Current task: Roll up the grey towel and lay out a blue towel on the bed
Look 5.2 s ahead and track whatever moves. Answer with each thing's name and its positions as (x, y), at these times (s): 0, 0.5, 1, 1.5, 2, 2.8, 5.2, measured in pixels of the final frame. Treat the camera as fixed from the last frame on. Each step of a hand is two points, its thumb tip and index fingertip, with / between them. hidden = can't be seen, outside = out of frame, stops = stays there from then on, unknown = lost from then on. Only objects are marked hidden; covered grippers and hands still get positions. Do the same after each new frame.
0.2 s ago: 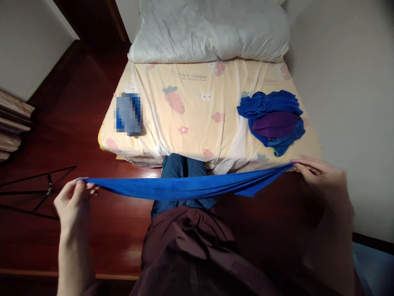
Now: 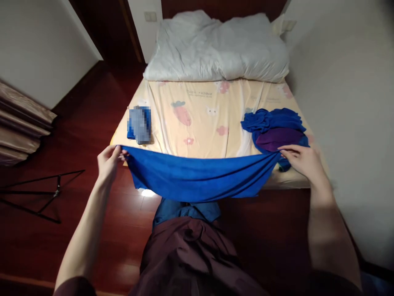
long blue towel: (197, 177) (212, 104) (202, 140) (202, 144) (202, 144) (202, 144) (193, 135)
left hand: (123, 145)/(122, 148) (117, 86)/(122, 94) (153, 146)/(150, 147) (152, 156)/(152, 155) (147, 146)/(153, 143) (175, 136)/(170, 129) unknown
right hand: (281, 151)/(277, 149) (313, 107)/(307, 106) (253, 149)/(255, 152) (249, 162)/(249, 160) (233, 167)/(231, 160) (216, 140)/(220, 134) (244, 128)/(243, 125)

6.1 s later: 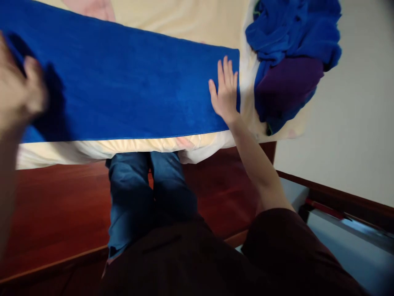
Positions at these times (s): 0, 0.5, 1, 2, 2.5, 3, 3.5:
right hand: (214, 81)/(220, 63) (222, 116)/(231, 102) (158, 198)/(156, 182) (164, 184)/(161, 170) (160, 186)/(163, 169) stops

